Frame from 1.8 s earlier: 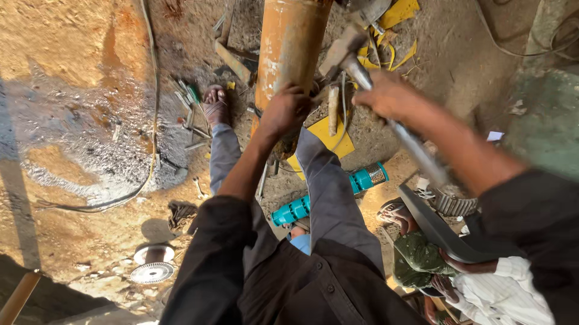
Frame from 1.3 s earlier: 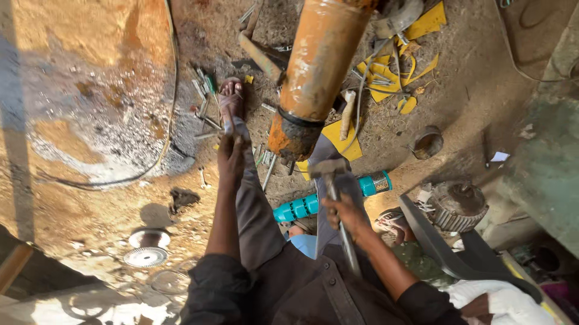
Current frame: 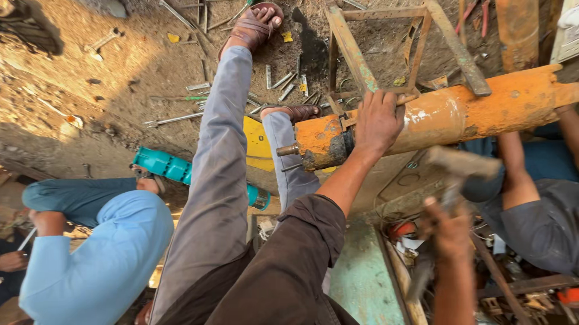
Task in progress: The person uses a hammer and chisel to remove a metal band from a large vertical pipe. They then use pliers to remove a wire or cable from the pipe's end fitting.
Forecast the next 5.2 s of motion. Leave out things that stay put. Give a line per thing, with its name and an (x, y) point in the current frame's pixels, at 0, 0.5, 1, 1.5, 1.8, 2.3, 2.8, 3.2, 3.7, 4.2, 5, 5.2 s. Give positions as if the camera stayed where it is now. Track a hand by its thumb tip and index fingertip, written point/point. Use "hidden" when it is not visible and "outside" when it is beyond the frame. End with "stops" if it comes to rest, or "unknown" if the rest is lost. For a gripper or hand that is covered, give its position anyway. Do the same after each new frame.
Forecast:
steel-handled hammer: (448, 199) (469, 108) (479, 112) (476, 103) (522, 68) (535, 71) (509, 80) (468, 133) (300, 233) (328, 215) (313, 210) (316, 209)
rusty chisel: (380, 108) (380, 105) (375, 105) (375, 114) (368, 113) (368, 109) (367, 108) (316, 82) (275, 145) (271, 136) (398, 130) (381, 120)
left hand: (402, 106)/(394, 103) (395, 100)/(390, 97) (393, 100)/(387, 99) (389, 107)/(384, 109) (383, 108)/(381, 104) (384, 105)/(380, 101) (383, 103)/(378, 108) (326, 93)/(326, 93) (288, 124)/(280, 137) (279, 116)/(273, 131) (399, 137)/(384, 136) (376, 131)/(370, 126)
right hand: (425, 201)/(436, 200) (454, 116)/(464, 110) (466, 118)/(472, 119) (465, 108)/(471, 110) (485, 94)/(483, 92) (483, 98)/(490, 93) (477, 107)/(481, 104) (452, 149)/(448, 146) (299, 235)/(292, 237) (326, 218)/(323, 224) (313, 206)/(309, 208) (316, 204)/(312, 207)

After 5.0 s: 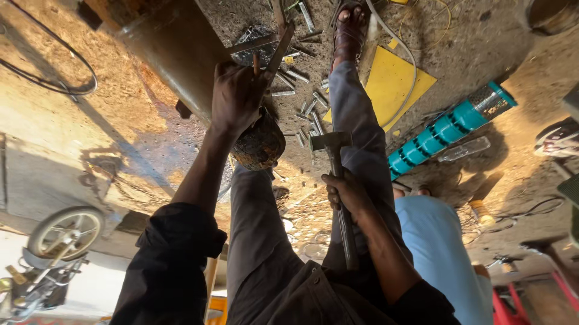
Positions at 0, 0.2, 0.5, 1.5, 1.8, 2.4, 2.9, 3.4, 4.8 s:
steel-handled hammer: (338, 176) (339, 173) (340, 171) (333, 58) (343, 14) (339, 23) (340, 10) (335, 28) (347, 28)
rusty chisel: (256, 70) (262, 69) (266, 74) (274, 69) (274, 66) (276, 65) (279, 64) (278, 66) (273, 60)
left hand: (265, 71)/(261, 87) (274, 77)/(263, 85) (279, 84)/(269, 74) (271, 81)/(259, 76) (274, 79)/(260, 72) (279, 85)/(260, 79) (278, 74)/(266, 76) (277, 81)/(266, 73) (276, 75)/(264, 70)
right hand: (323, 177)/(330, 178) (324, 173)/(332, 175) (326, 171)/(333, 172) (323, 64)/(334, 34) (322, 38)/(334, 15) (325, 38)/(333, 21) (317, 29)/(326, 13) (323, 45)/(331, 11) (331, 39)/(344, 24)

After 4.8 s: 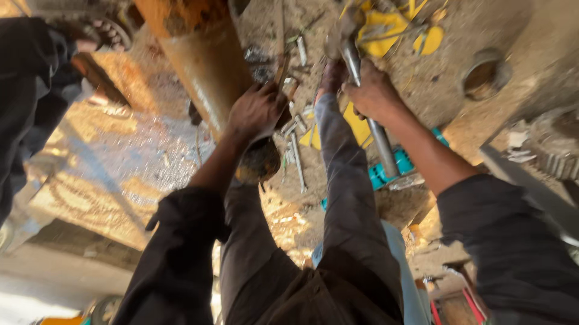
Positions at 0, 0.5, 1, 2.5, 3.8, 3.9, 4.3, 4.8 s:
steel-handled hammer: (359, 79) (326, 28) hidden hidden hidden hidden hidden hidden
orange end cap with black interior: (258, 162) (258, 162) (252, 174) (274, 178) (314, 226) (318, 224) (309, 219) (259, 170)
left hand: (290, 107)/(279, 101) (295, 137)/(280, 131) (250, 179)/(238, 141) (261, 184)/(257, 153) (304, 241)/(298, 213) (307, 241)/(301, 214) (301, 243)/(294, 209) (246, 193)/(242, 184)
right hand: (345, 87)/(356, 75) (323, 46)/(327, 52) (289, 138)/(299, 117) (281, 183)/(294, 144) (318, 235)/(325, 217) (323, 236)/(327, 218) (325, 229)/(315, 213) (263, 182)/(271, 159)

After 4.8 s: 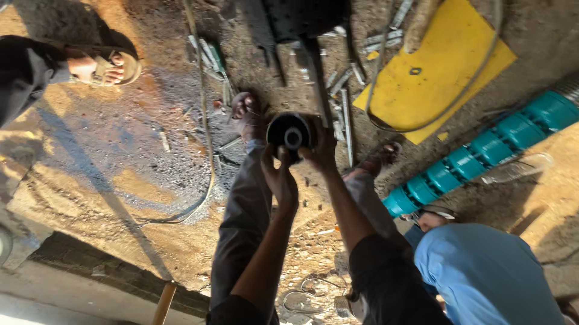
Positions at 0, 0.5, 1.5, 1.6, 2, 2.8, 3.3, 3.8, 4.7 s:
orange end cap with black interior: (291, 137) (296, 111) stops
black perforated sleeve: (299, 18) (299, 18) (299, 18) (299, 18) (299, 18) (299, 18) (299, 18) (299, 18) outside
flat black strip: hidden hidden (207, 19) outside outside (257, 61) hidden hidden hidden
left hand: (285, 151)/(276, 143) (288, 139)/(282, 133) (267, 94)/(304, 118) (245, 70)/(286, 106) (232, 39)/(269, 67) (253, 67)/(270, 87) (226, 81)/(242, 76) (204, 93)/(220, 114) outside
right hand: (299, 148)/(312, 115) (314, 101)/(321, 92) (423, 58)/(372, 59) (412, 38)/(397, 81) outside/(435, 25) (323, 54)/(322, 72) (314, 67)/(311, 72) outside outside

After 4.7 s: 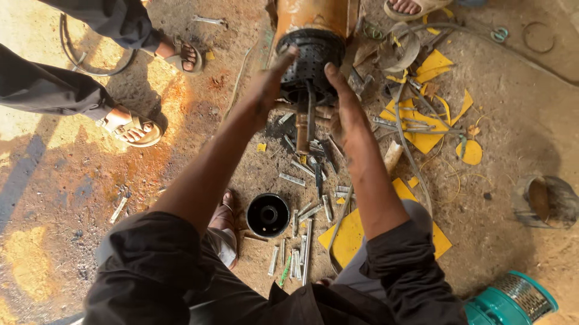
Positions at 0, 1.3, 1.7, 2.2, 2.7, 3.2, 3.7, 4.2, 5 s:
black perforated sleeve: (308, 70) (354, 65) (359, 64) (358, 62) (359, 52) (364, 96) (326, 201) (298, 134) (291, 113)
left hand: (291, 56)/(291, 71) (342, 72)/(338, 98) (342, 79)/(341, 95) (342, 77)/(328, 99) (343, 67)/(329, 90) (342, 109)/(324, 128) (309, 213)/(287, 225) (289, 154)/(284, 160) (264, 140)/(268, 139)
right hand: (335, 75)/(331, 83) (402, 93)/(382, 94) (399, 96)/(390, 99) (396, 86)/(387, 93) (392, 82)/(389, 88) (393, 127)/(380, 126) (350, 221)/(339, 216) (334, 180)/(332, 176) (341, 181)/(344, 171)

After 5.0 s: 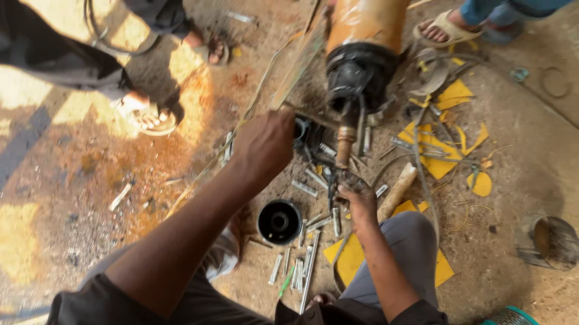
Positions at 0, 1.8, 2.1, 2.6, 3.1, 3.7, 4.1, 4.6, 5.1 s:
red-handled pliers: hidden (420, 7) (420, 7) hidden hidden hidden hidden hidden (469, 112)
left hand: (277, 132)/(281, 132) (346, 71)/(361, 24) (320, 78)/(347, 19) (320, 119)/(333, 56) (297, 180)/(288, 123) (274, 164)/(269, 112) (270, 171)/(288, 119) (278, 178)/(288, 130) (282, 157)/(284, 115)

